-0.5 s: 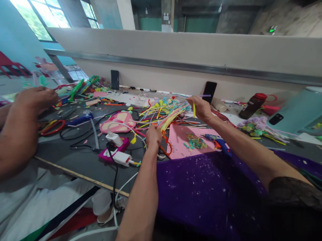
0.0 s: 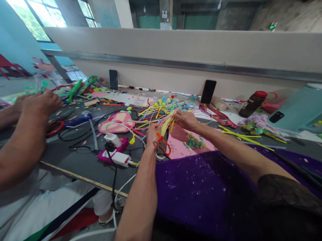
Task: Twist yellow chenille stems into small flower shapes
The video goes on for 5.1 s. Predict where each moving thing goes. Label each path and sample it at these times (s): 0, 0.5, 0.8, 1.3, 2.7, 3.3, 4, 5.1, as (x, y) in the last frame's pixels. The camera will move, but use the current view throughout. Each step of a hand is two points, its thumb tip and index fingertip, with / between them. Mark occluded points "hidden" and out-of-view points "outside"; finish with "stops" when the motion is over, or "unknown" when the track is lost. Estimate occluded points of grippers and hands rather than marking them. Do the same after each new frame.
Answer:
yellow chenille stem: hidden hidden hidden hidden hidden hidden (177, 116) (214, 196)
pair of yellow chenille stems: (170, 122) (172, 119) (181, 120) (178, 117) (159, 115) (156, 109) (195, 101) (227, 163)
bunch of pastel chenille flower stems: (167, 120) (168, 121) (171, 122) (172, 123) (171, 126) (172, 123) (172, 117) (174, 124)
left hand: (161, 127)/(162, 127) (165, 128)/(163, 127) (167, 132)/(167, 129) (171, 137)/(172, 137) (175, 138)/(176, 138) (177, 139)/(175, 138) (166, 133)/(166, 132) (207, 150)/(209, 146)
right hand: (177, 120)/(174, 117) (177, 121)/(175, 120) (183, 122)/(182, 122) (179, 119)/(178, 120) (169, 119)/(165, 118) (164, 108)/(163, 109) (197, 97)/(198, 98) (228, 157)/(226, 160)

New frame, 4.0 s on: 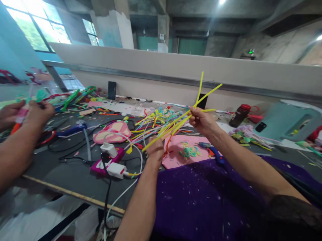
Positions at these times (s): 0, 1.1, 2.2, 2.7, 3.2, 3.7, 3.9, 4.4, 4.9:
yellow chenille stem: (174, 127) (210, 205) (209, 207) (209, 206) (211, 209) (219, 217) (218, 218) (202, 218) (200, 214)
pair of yellow chenille stems: (189, 114) (220, 171) (220, 173) (220, 172) (221, 172) (219, 182) (217, 182) (199, 173) (205, 184)
bunch of pastel chenille flower stems: (169, 127) (170, 134) stops
left hand: (162, 143)/(162, 142) (202, 159)/(204, 155) (189, 152)/(188, 149) (191, 156)/(191, 152) (198, 150)/(194, 150) (230, 177)/(228, 171) (227, 173)/(226, 172) (207, 157)/(204, 158) (220, 172)/(216, 175)
right hand: (191, 110)/(192, 111) (221, 165)/(220, 168) (220, 167)/(218, 169) (219, 167)/(217, 169) (220, 168)/(218, 171) (217, 183)/(215, 183) (215, 181)/(209, 177) (218, 173)/(215, 175) (220, 165)/(217, 166)

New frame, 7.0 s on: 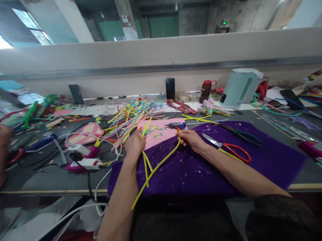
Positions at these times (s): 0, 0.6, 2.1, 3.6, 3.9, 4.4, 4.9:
yellow chenille stem: (157, 167) (156, 183) (159, 180) (181, 164) stops
small blue glue gun: (180, 126) (180, 126) (180, 126) (182, 127) (184, 124) stops
left hand: (145, 136)/(141, 130) (148, 135)/(147, 134) (171, 143)/(171, 144) (170, 138)/(169, 142) (170, 139)/(170, 142) (170, 141)/(170, 144) (169, 141)/(169, 144)
right hand: (179, 134)/(177, 136) (173, 147)/(174, 151) (172, 147)/(175, 152) (182, 132)/(185, 124) (188, 127)/(187, 119) (179, 133)/(180, 132) (170, 133)/(168, 130)

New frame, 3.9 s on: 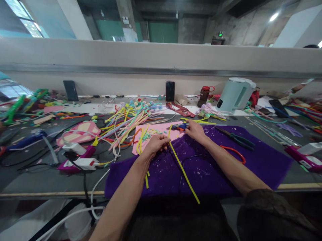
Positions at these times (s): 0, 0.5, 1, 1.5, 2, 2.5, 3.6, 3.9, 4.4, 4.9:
yellow chenille stem: (181, 165) (181, 166) (180, 167) (180, 167) (163, 173) (158, 170) (159, 168) (161, 172) (154, 175) (151, 173)
scissors with red and yellow handles: (224, 149) (224, 149) (224, 149) (224, 149) (224, 149) (224, 149) (232, 148) (228, 133) (189, 130) (187, 141)
left hand: (171, 140)/(170, 143) (170, 142)/(170, 145) (169, 143)/(168, 145) (169, 141)/(168, 144) (170, 140)/(167, 143) (172, 140)/(170, 141) (171, 138)/(168, 141) (170, 138)/(170, 138) (167, 139)/(169, 133) (169, 140)/(171, 134)
right hand: (187, 129)/(187, 122) (178, 135)/(179, 134) (169, 135)/(167, 131) (165, 130)/(162, 129) (168, 130)/(166, 131) (167, 130)/(167, 132) (241, 159)/(231, 147) (232, 153)/(227, 133) (190, 136)/(184, 129) (186, 149)/(183, 137)

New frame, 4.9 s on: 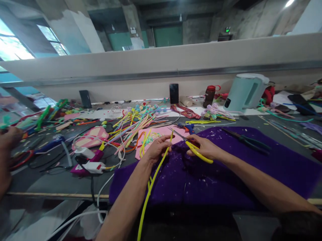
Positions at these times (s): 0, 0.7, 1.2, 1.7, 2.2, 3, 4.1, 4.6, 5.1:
yellow chenille stem: (154, 178) (154, 177) (155, 173) (164, 170) (166, 171) (160, 173) (166, 171) (164, 172) (163, 173)
left hand: (172, 145)/(174, 137) (172, 146)/(175, 138) (176, 145)/(175, 148) (176, 147)/(176, 153) (175, 148)/(175, 153) (177, 143)/(179, 142) (177, 145)/(175, 152) (176, 142)/(177, 143) (177, 143)/(178, 146)
right hand: (190, 154)/(186, 141) (187, 153)/(185, 145) (185, 146)/(183, 142) (184, 146)/(182, 143) (185, 148)/(183, 144) (186, 149)/(186, 143) (184, 146)/(183, 144) (186, 151)/(188, 146) (183, 149)/(185, 147)

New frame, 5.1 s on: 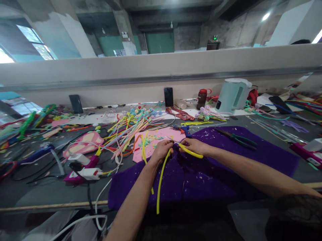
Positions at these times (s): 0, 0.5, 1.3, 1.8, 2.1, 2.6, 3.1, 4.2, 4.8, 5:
yellow chenille stem: (161, 174) (161, 172) (159, 173) (162, 169) (161, 171) (161, 170) (162, 168) (160, 166) (162, 166) (163, 164)

